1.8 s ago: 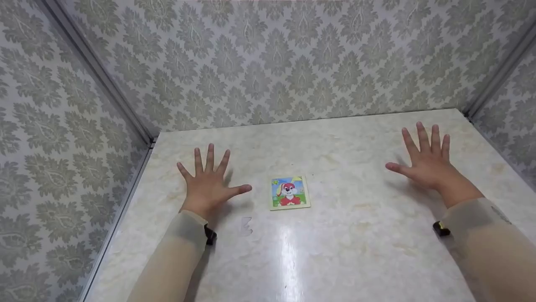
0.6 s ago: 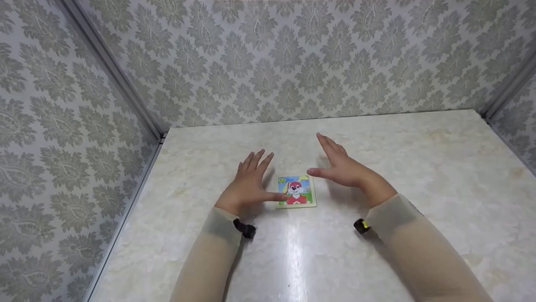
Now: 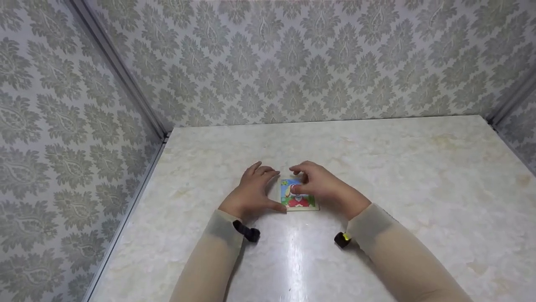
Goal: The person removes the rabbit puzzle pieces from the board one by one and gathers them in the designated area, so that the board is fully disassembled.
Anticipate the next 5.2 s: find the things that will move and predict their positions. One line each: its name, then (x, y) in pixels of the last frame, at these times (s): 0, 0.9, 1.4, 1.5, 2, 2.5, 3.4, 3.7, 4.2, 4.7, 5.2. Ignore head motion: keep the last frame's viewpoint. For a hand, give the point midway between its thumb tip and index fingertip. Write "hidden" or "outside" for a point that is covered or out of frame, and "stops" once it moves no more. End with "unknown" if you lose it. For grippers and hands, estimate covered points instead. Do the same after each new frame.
blue and green corner puzzle piece: (286, 184) (286, 184) (286, 184) (286, 184) (286, 184) (285, 183) (288, 177) (312, 161) (338, 155) stops
right hand: (285, 177) (285, 184) (283, 183) (283, 182) (283, 183) (283, 183) (286, 175) (310, 159) (336, 150) (315, 152) (290, 170)

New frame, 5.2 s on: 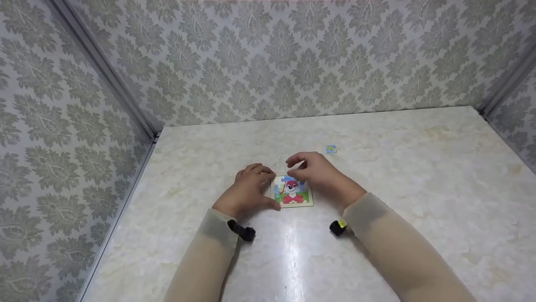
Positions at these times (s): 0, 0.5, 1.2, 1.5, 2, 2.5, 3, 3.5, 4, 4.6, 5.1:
blue and red puzzle piece: (290, 180) (290, 180) (289, 178) (289, 179) (289, 177) (294, 171) (325, 156) (348, 147) (353, 148) stops
right hand: (283, 167) (281, 179) (281, 178) (281, 178) (281, 175) (287, 169) (319, 154) (341, 144) (348, 145) (314, 152) (293, 181)

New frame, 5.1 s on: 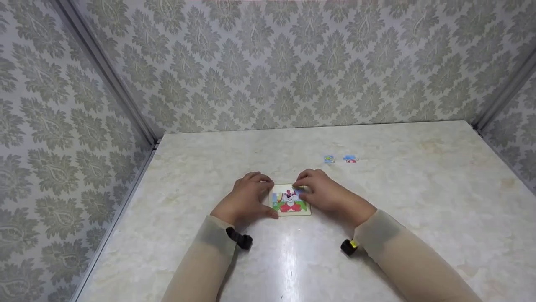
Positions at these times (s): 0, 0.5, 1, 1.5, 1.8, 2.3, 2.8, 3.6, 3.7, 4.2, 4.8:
blue and yellow corner puzzle piece: (299, 189) (300, 189) (298, 188) (297, 187) (313, 170) (348, 149) (369, 155) (371, 157) stops
right hand: (291, 189) (291, 190) (294, 185) (293, 182) (308, 166) (343, 146) (363, 151) (351, 148) (338, 149) (282, 179) (278, 193)

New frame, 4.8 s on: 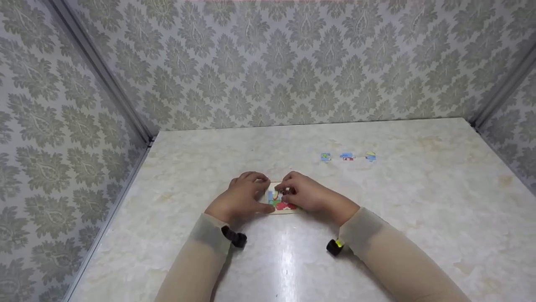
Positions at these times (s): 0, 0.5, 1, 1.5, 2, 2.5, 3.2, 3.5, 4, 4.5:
rabbit ear puzzle piece: (273, 196) (273, 196) (273, 195) (274, 192) (313, 172) (327, 170) stops
right hand: (274, 191) (273, 195) (273, 192) (274, 188) (311, 168) (325, 167) (293, 171) (281, 183) (280, 191) (280, 192)

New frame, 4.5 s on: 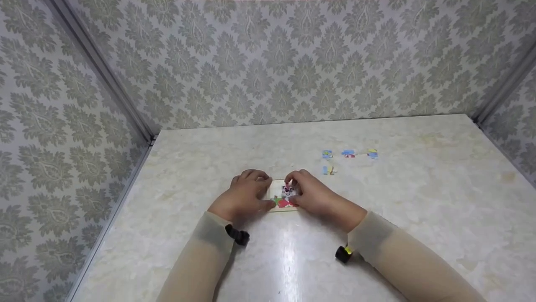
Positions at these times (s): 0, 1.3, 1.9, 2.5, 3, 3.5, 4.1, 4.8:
rabbit face puzzle piece: (288, 190) (342, 164) (354, 169) stops
pale blue and white puzzle piece: (297, 193) (297, 193) (297, 193) (297, 193) (297, 193) (297, 192) (294, 191) (321, 176)
right hand: (282, 189) (335, 163) (348, 166) (342, 161) (289, 182) (291, 192) (289, 188) (316, 174)

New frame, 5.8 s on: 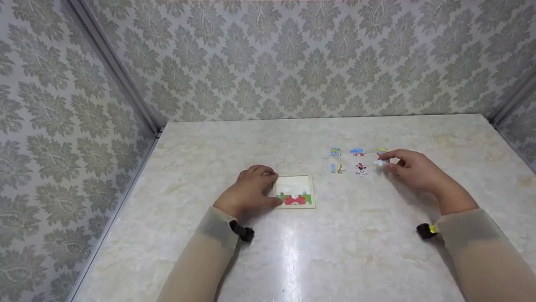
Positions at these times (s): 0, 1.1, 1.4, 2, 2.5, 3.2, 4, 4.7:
pale blue and white puzzle piece: (382, 162) hidden hidden (385, 172) stops
green and red corner puzzle piece: (283, 200) (283, 200) (283, 200) (283, 200) (283, 200) (283, 199) (282, 197) (309, 191)
right hand: (376, 161) (363, 162) (325, 160) (286, 178) (279, 192) (280, 194) (278, 194) (304, 189)

